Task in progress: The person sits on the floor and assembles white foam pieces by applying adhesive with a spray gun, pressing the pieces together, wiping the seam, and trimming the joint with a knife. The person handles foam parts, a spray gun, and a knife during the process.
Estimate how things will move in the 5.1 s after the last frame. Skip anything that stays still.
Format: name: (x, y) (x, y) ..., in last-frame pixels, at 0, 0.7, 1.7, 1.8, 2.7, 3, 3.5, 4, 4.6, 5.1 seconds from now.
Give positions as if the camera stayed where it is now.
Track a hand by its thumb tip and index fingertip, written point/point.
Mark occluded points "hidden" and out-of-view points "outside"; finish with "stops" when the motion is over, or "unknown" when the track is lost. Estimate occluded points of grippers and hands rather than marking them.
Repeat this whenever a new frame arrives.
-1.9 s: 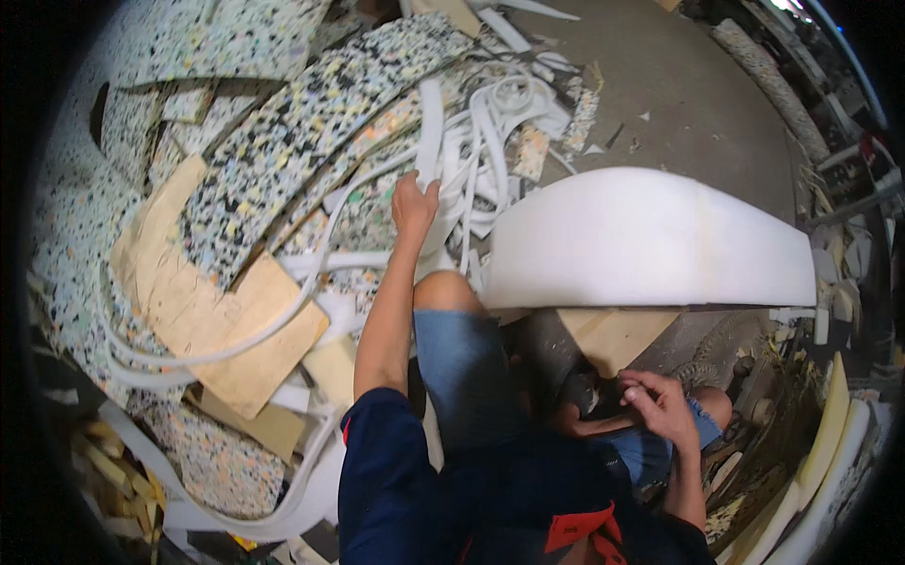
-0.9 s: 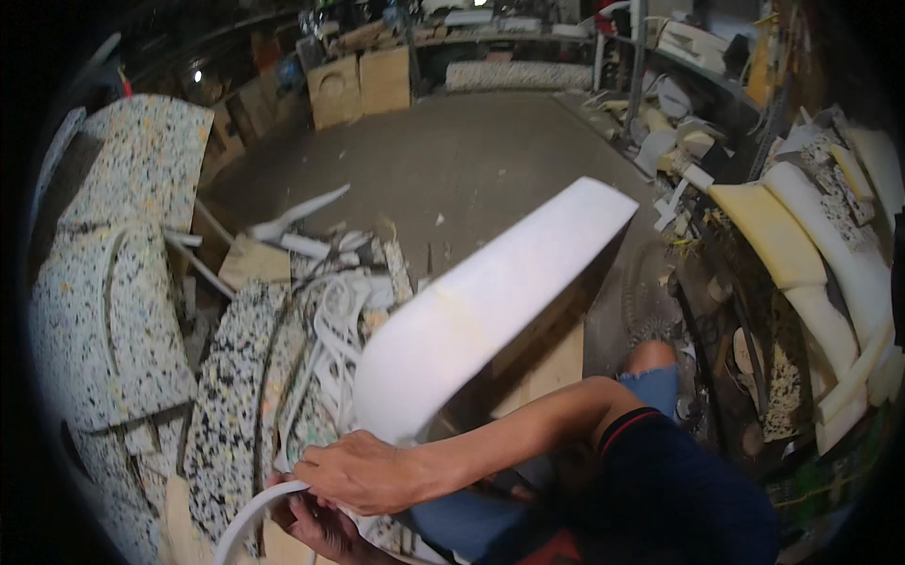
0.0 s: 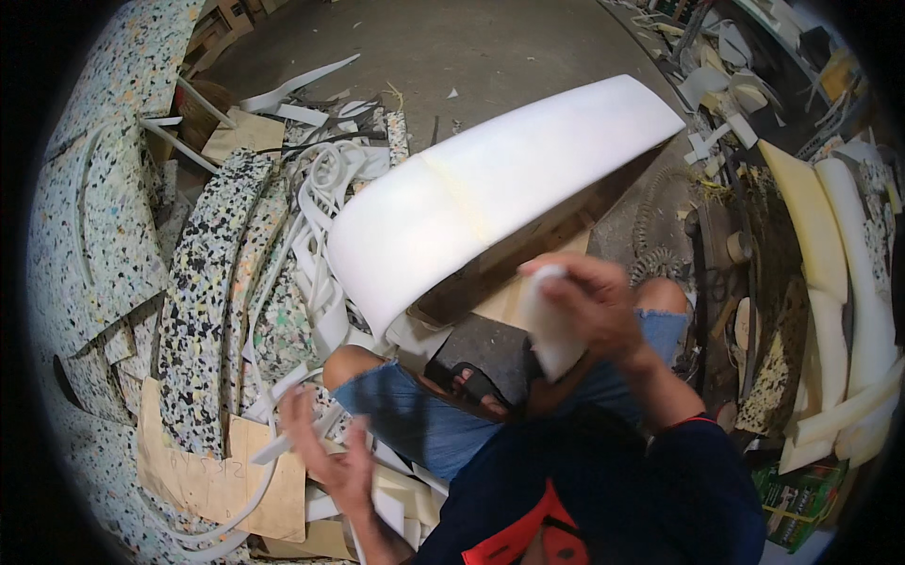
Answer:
white foam-covered wooden armrest: (495, 198) (495, 198) (497, 183) (524, 151) (496, 182) (495, 176) (493, 165) (491, 153) (479, 181) (501, 172)
small folded white foam pad: (552, 322) (499, 324) (443, 118) (439, 190) (440, 74) (434, 88) (441, 142) (471, 208) (495, 147) (495, 240)
left hand: (361, 413)/(320, 384) (489, 328)/(477, 310) (471, 300)/(418, 230) stops
right hand: (543, 286)/(530, 278) (518, 335)/(512, 310) (465, 133)/(455, 129) (450, 167)/(440, 165) (450, 100)/(439, 93) (443, 97)/(435, 85) (474, 136)/(460, 126) (488, 192)/(479, 187) (514, 178)/(509, 172) (511, 226)/(502, 223)

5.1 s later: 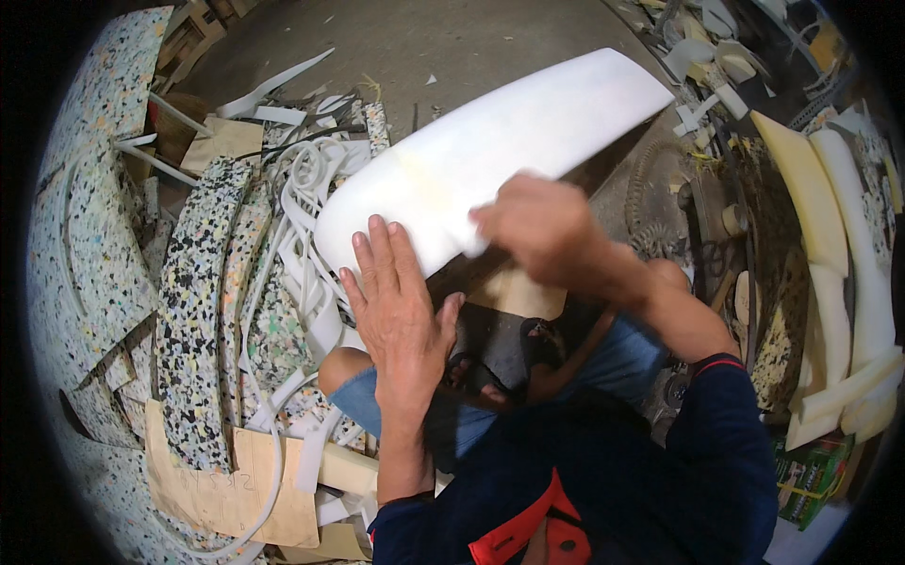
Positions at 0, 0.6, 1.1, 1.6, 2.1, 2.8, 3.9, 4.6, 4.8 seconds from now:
white foam-covered wooden armrest: (481, 158) (473, 164) (501, 130) (468, 165) (470, 209) (473, 198) (484, 167) (455, 198) (469, 179)
small folded white foam pad: (477, 234) (448, 53) (407, 171) (431, 56) (421, 177) (435, 153) (522, 198) (423, 172) (422, 98)
left hand: (447, 301)/(393, 228) (451, 304)/(395, 230) (452, 302)/(396, 229) (401, 255)/(361, 210) (399, 143)/(398, 158) (399, 150)/(397, 161) (390, 141)/(393, 149) (407, 144)/(398, 156) (408, 146)/(404, 153)
right hand: (493, 219)/(482, 216) (458, 77)/(443, 53) (414, 143)/(400, 138) (451, 70)/(431, 57) (443, 160)/(430, 159) (456, 161)/(438, 162) (529, 175)/(531, 163) (456, 180)/(436, 162) (446, 125)/(425, 128)

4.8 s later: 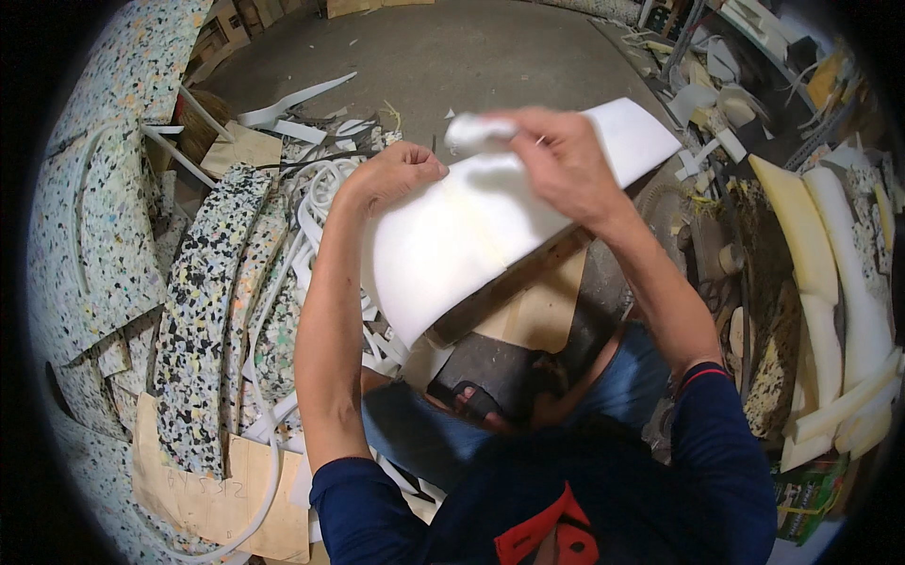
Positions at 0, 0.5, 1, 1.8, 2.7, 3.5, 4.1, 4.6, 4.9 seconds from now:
white foam-covered wooden armrest: (498, 212) (479, 234) (496, 214) (506, 195) (538, 195) (530, 201) (489, 230) (500, 224) (505, 222)
small folded white foam pad: (477, 133) (450, 181) (470, 143) (531, 232) (541, 134) (541, 136) (561, 122) (231, 298) hidden
left hand: (445, 175)/(439, 181) (446, 170)/(441, 182) (443, 170)/(436, 179) (437, 169)/(434, 178) (476, 220)/(444, 157) (533, 218)/(486, 162) (288, 349)/(305, 322) (411, 357)/(428, 353) (407, 328)/(422, 317)
right hand: (495, 160)/(475, 159) (472, 180)/(457, 171) (501, 187)/(477, 175) (547, 253)/(532, 237) (561, 142)/(549, 127) (560, 139)/(549, 123) (582, 117)/(583, 116) (417, 155)/(431, 99) (586, 129)/(604, 108)

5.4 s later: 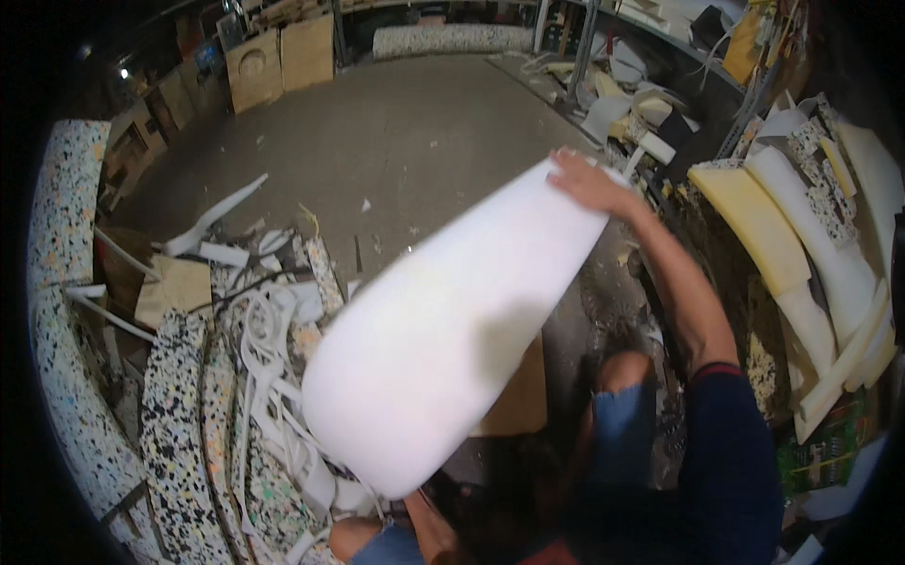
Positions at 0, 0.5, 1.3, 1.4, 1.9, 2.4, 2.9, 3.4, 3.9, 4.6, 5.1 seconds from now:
white foam-covered wooden armrest: (452, 325) (461, 265) (471, 322) (484, 327) (636, 401) (654, 421) (659, 441) (694, 449) (644, 431) (581, 421) (569, 412)
left hand: (379, 442)/(394, 426) (402, 394)/(419, 375) (264, 417)/(295, 393) (275, 413)/(301, 389) (350, 428)/(287, 383) (405, 394)/(351, 361) (748, 324)/(673, 275) (834, 295)/(813, 278) (743, 419)/(715, 360) (617, 390)/(616, 350) (604, 370)/(604, 343)
right hand: (548, 177)/(553, 152) (543, 108)/(537, 126) (601, 230)/(567, 241) (609, 242)/(576, 250) (704, 365)/(744, 288) (769, 321)/(758, 300) (768, 352)/(752, 327) (780, 338)/(768, 317) (704, 426)/(737, 386) (632, 432)/(634, 412) (625, 439)/(630, 412)

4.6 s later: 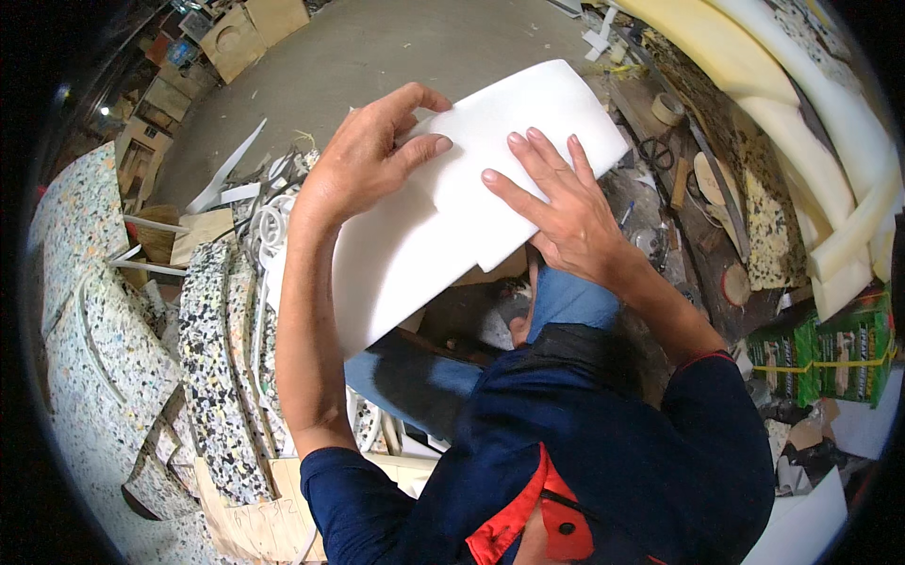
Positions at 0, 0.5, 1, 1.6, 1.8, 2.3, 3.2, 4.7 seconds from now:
white foam-covered wooden armrest: (460, 205) (448, 199) (457, 200) (438, 168) (435, 172) (460, 185) (455, 204) (453, 201)
long knife with wooden handle: (682, 162) (682, 162) (682, 162) (682, 162) (682, 162) (694, 179) (727, 232) (526, 291)
left hand: (438, 145)/(436, 113) (425, 131)/(436, 115) (426, 134)/(433, 106) (372, 156)/(348, 145) (359, 169)/(349, 166) (384, 190)/(393, 196) (414, 172)/(414, 187) (408, 157)/(413, 169)
right hand: (534, 223)/(484, 175) (528, 233)/(485, 178) (522, 249)/(494, 175) (706, 295)/(708, 296) (660, 338)/(663, 338) (665, 188)/(677, 190) (699, 316)/(711, 289) (574, 391)/(584, 324)

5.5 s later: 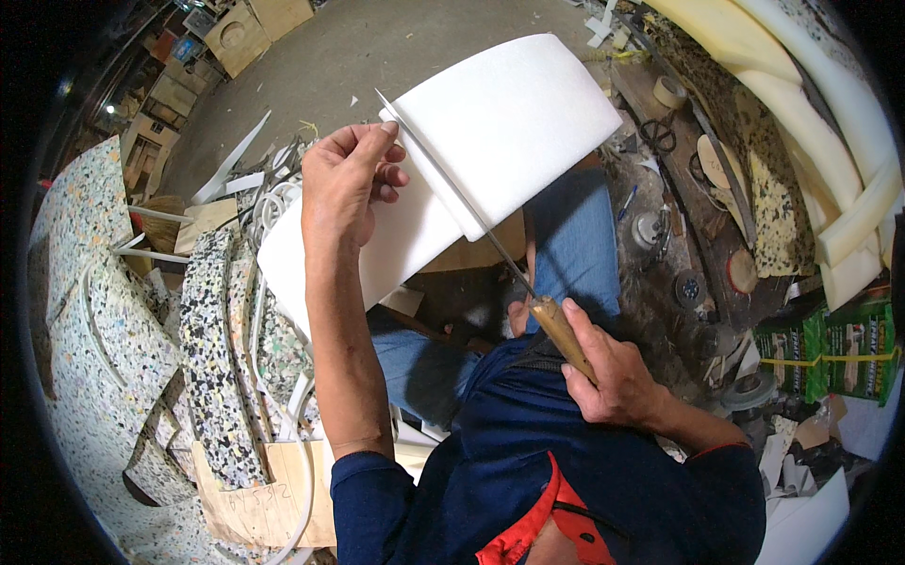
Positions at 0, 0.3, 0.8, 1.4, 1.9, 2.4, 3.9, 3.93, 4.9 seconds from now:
long knife with wooden handle: (509, 261) (509, 261) (509, 262) (491, 239) (494, 245) (508, 263) (516, 289) (518, 292) (516, 284)
left hand: (391, 125)/(392, 138) (390, 125)/(392, 140) (390, 125)/(391, 138) (388, 127)/(391, 138) (390, 127)/(392, 141) (389, 127)/(391, 140) (414, 170)/(415, 179) (415, 171)/(415, 180) (412, 158)/(414, 172)
right hand: (567, 371)/(573, 299) (570, 371)/(574, 299) (572, 370)/(575, 300) (557, 350)/(559, 272) (559, 355)/(562, 279) (566, 366)/(570, 293) (574, 387)/(578, 318) (575, 389)/(579, 321) (574, 378)/(577, 308)

